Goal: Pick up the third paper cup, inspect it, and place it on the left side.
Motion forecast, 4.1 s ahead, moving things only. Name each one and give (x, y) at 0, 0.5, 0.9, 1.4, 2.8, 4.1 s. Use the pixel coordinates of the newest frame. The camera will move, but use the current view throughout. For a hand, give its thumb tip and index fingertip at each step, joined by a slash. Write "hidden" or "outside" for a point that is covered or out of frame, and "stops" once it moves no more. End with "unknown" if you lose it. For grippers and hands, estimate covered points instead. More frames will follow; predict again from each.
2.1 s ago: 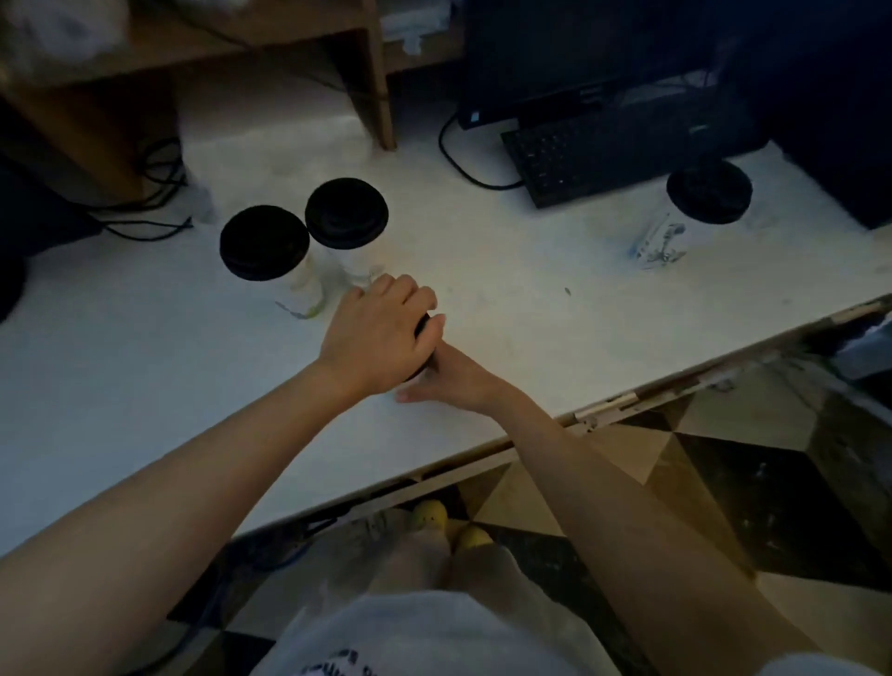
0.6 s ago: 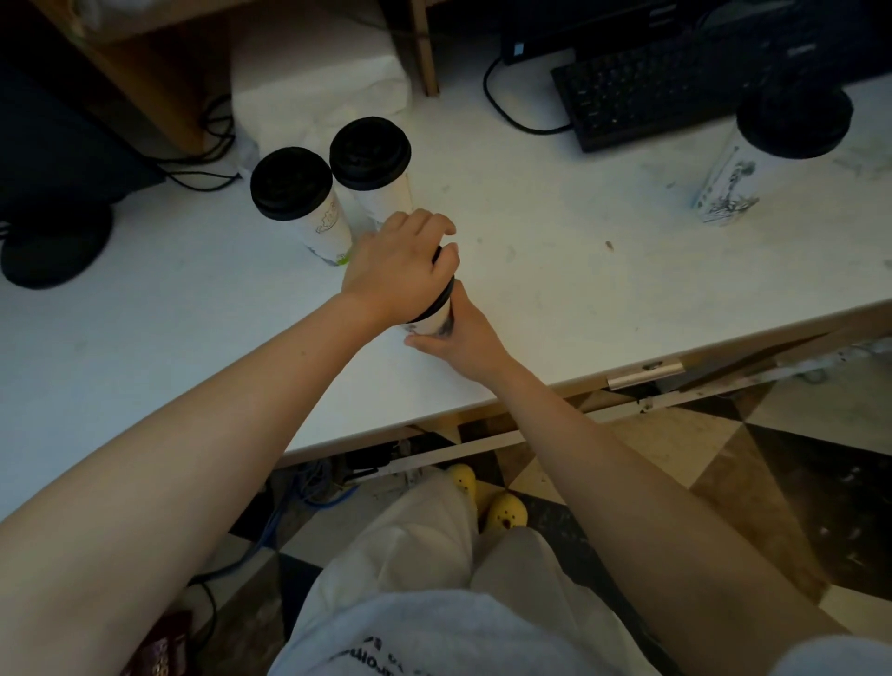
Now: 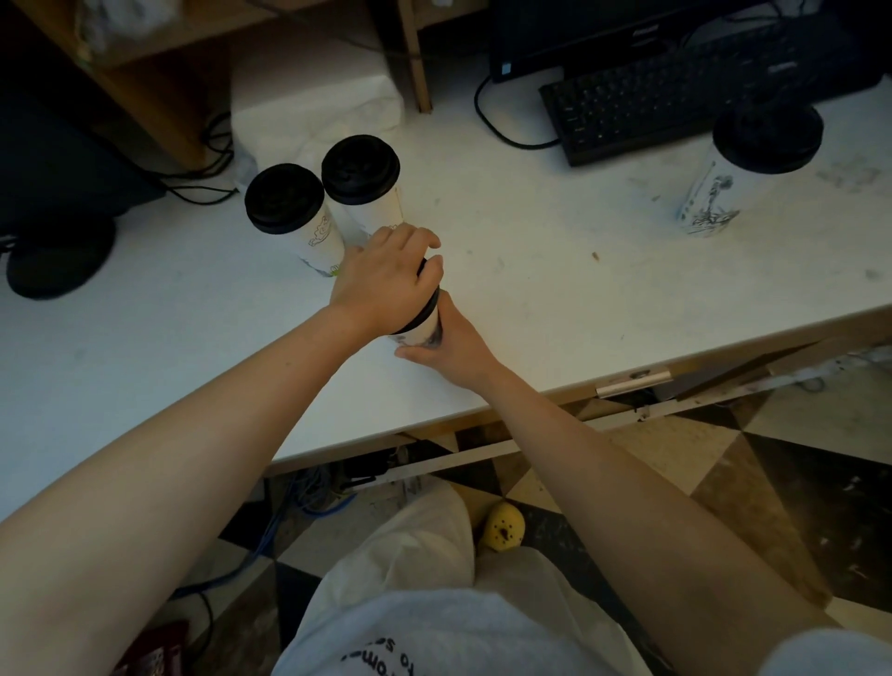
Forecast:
white paper cup with black lid, green base: (415, 314) (420, 298) (505, 203) outside outside outside
left hand: (429, 255)/(430, 239) (451, 242)/(437, 213) (512, 189)/(491, 123) (560, 137)/outside outside outside
right hand: (396, 348)/(415, 295) (403, 335)/(426, 287) (504, 269)/(541, 177) outside outside outside

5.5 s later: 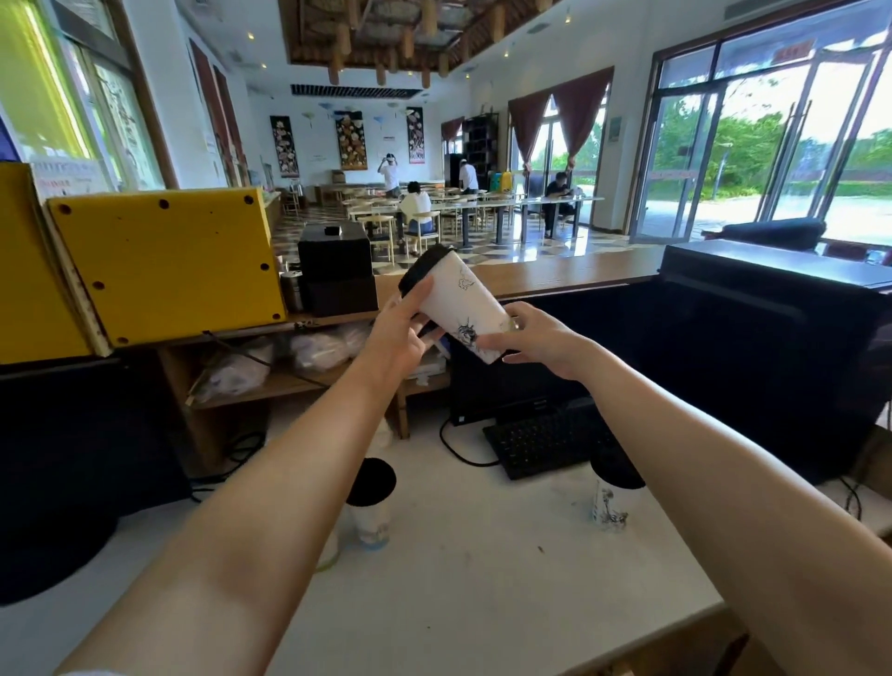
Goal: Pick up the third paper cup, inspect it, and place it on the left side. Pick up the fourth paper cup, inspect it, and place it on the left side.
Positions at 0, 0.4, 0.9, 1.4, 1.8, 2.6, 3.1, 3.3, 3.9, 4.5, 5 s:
white paper cup with black lid, green base: (459, 302) (457, 327) (448, 444) (438, 476) stops
white paper cup with black lid, blue base: (615, 495) (615, 495) (615, 495) (615, 495) (615, 495) (620, 478) (565, 488) (519, 513) (493, 531) (496, 529) (489, 536)
left hand: (435, 285)/(429, 283) (465, 320)/(448, 297) (469, 452)/(433, 424) (455, 486)/(422, 460) (459, 496)/(424, 469) (619, 498)/(600, 458) (566, 513)/(551, 464) (522, 538)/(501, 491) (459, 511)/(462, 494) (478, 499)/(490, 501) (502, 495)/(499, 502)
right hand: (477, 342)/(490, 320) (457, 375)/(467, 354) (444, 489)/(458, 460) (438, 514)/(448, 493) (441, 514)/(450, 492) (612, 508)/(635, 475) (556, 517)/(573, 470) (512, 542)/(528, 491) (538, 536)/(528, 514) (504, 498)/(488, 504) (510, 509)/(506, 516)

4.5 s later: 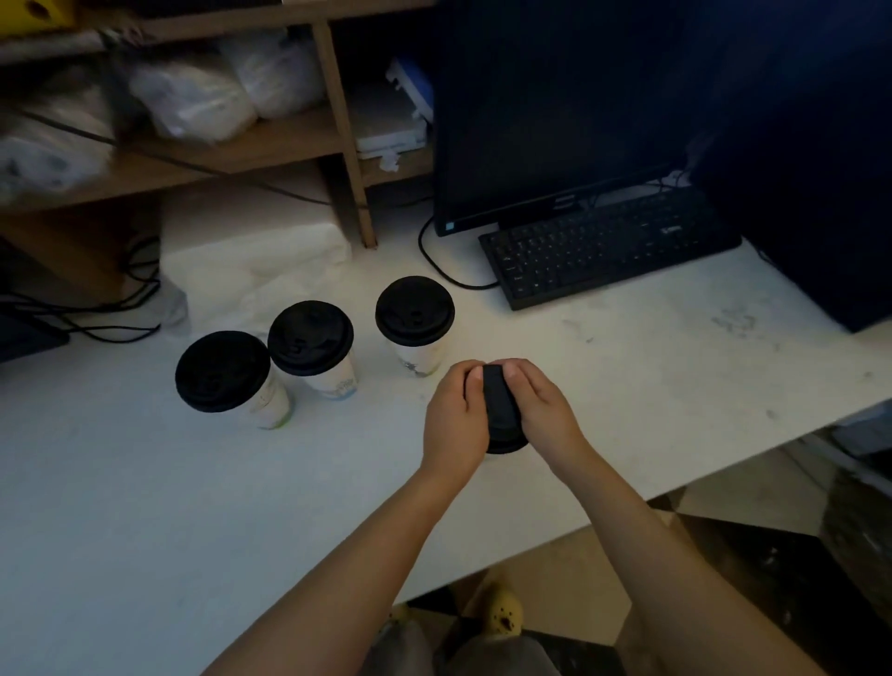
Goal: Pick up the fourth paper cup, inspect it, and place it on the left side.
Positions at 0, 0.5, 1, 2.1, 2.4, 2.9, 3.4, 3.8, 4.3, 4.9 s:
white paper cup with black lid, blue base: (498, 414) (487, 419) (486, 428) (501, 440) (505, 441) (510, 440) (518, 453) (515, 451) (501, 458) (471, 440)
left hand: (472, 367)/(490, 367) (507, 360)/(499, 358) (513, 354)/(498, 352) (513, 339)/(501, 357) (492, 374)/(498, 389) (500, 377)/(496, 375) (549, 393)/(539, 367) (558, 396)/(544, 370) (526, 402)/(502, 383) (502, 407)/(474, 388)
right hand: (510, 364)/(486, 368) (518, 383)/(510, 387) (522, 402)/(522, 392) (548, 415)/(539, 407) (527, 377)/(513, 387) (542, 401)/(518, 379) (476, 479)/(499, 412) (472, 476)/(499, 412) (456, 488)/(481, 432) (433, 469)/(454, 422)

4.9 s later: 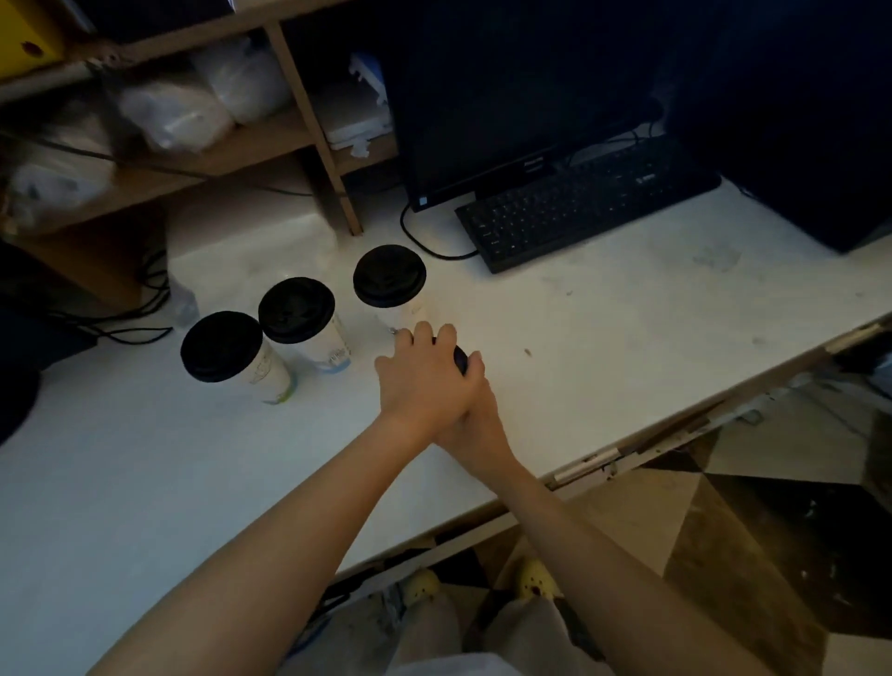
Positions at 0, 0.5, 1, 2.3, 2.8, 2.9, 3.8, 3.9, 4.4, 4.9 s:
white paper cup with black lid, blue base: (446, 383) (456, 393) (457, 381) outside outside outside (462, 9) (466, 22) (554, 93) outside
left hand: (472, 351)/(449, 339) (471, 356)/(447, 349) (486, 350)/(465, 341) outside outside outside outside outside (558, 95)/(500, 20) (543, 72)/(519, 43)
right hand: (417, 416)/(435, 374) (429, 430)/(440, 369) (437, 420)/(454, 362) outside outside (527, 16)/outside outside outside (596, 51)/(534, 74) outside

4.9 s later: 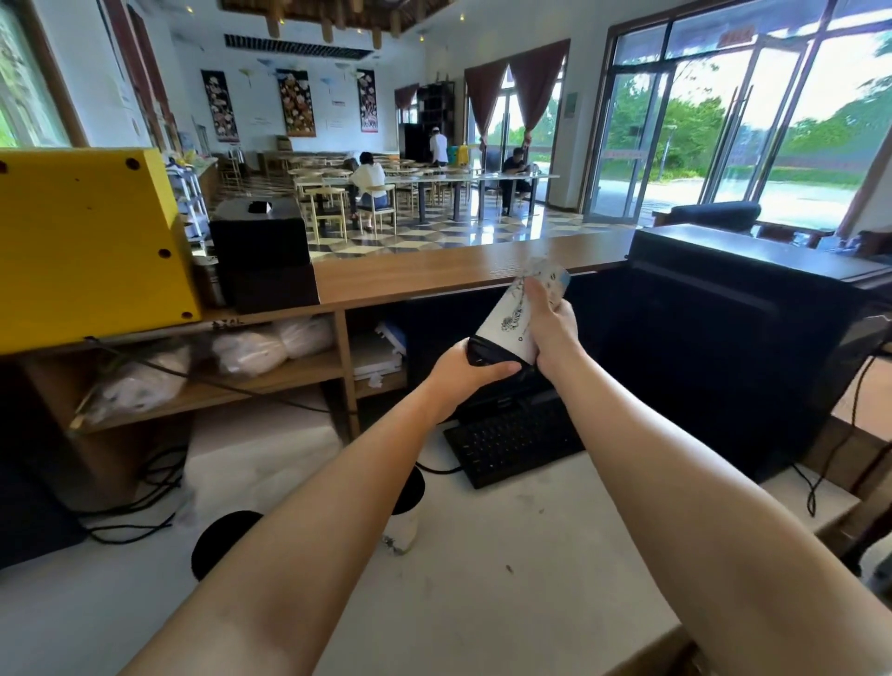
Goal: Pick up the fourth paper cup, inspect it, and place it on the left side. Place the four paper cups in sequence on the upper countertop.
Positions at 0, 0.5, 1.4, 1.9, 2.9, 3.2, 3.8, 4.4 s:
white paper cup with black lid, green base: (406, 512) (406, 512) (406, 512) (406, 512) (406, 512) (406, 512) (406, 512) (391, 499)
white paper cup with black lid, blue base: (517, 322) (497, 278) (488, 249) (502, 302) (462, 296) (470, 283) (446, 239) (378, 339)
left hand: (518, 369)/(502, 349) (513, 346)/(502, 325) (494, 319)/(482, 291) (489, 335)/(468, 304) (450, 300)/(449, 236) (485, 262)/(448, 195) (467, 251)/(436, 221) (394, 352)/(372, 325)
right hand: (526, 277)/(526, 295) (482, 248)/(504, 248) (470, 219)/(502, 217) (518, 271)/(502, 286) (471, 346)/(479, 318) (453, 327)/(460, 303) (441, 345)/(445, 302) (386, 551)/(401, 490)

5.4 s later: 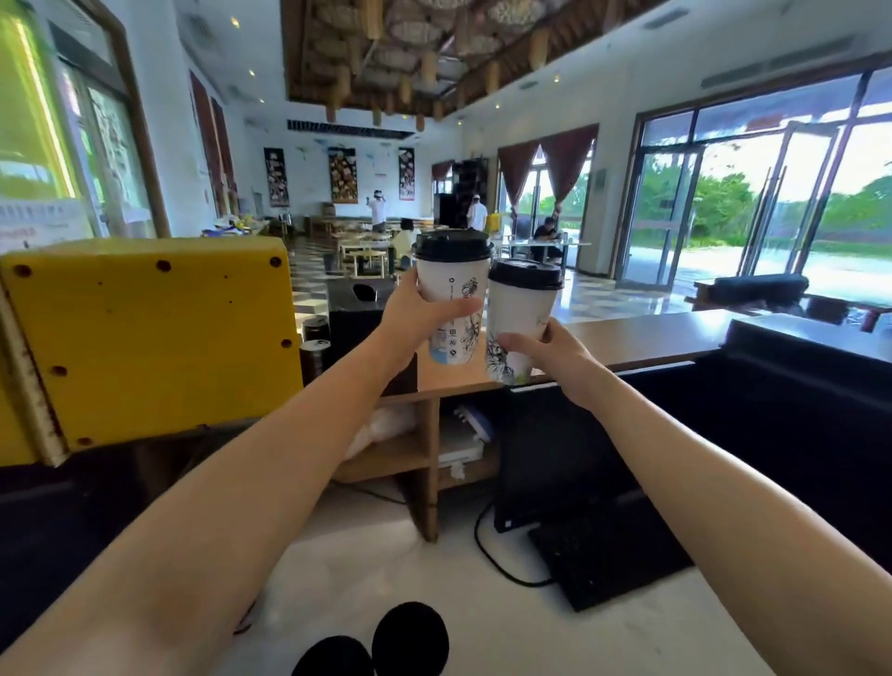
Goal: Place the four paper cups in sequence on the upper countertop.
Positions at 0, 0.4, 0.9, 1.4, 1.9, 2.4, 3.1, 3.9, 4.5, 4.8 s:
white paper cup with black lid, green base: (520, 322) (514, 301) (502, 331) stops
white paper cup with black lid, blue base: (453, 295) (455, 301) (444, 337) (444, 335) (452, 333) stops
white paper cup with black lid, green base: (333, 659) (333, 659) (333, 659) (333, 659) (333, 659) (333, 659) (333, 659) (349, 673) (521, 426) (570, 320)
white paper cup with black lid, blue base: (410, 643) (410, 643) (410, 643) (410, 643) (410, 643) (410, 643) (410, 643) (429, 637) (578, 426) (622, 319)
left hand: (479, 307)/(441, 272) (483, 303)/(449, 282) (472, 335)/(436, 319) (470, 339)/(426, 320) (467, 353)/(457, 348) (442, 386)/(418, 358) outside/(270, 642) outside/(329, 644) (540, 440)/(505, 404) (593, 322)/(557, 306)
right hand: (496, 337)/(512, 321) (494, 317)/(509, 305) (489, 342)/(504, 330) (487, 344)/(503, 334) (508, 344)/(512, 334) (496, 383)/(498, 361) outside/(459, 611) outside/(437, 609) (571, 441)/(577, 411) (615, 325)/(628, 302)

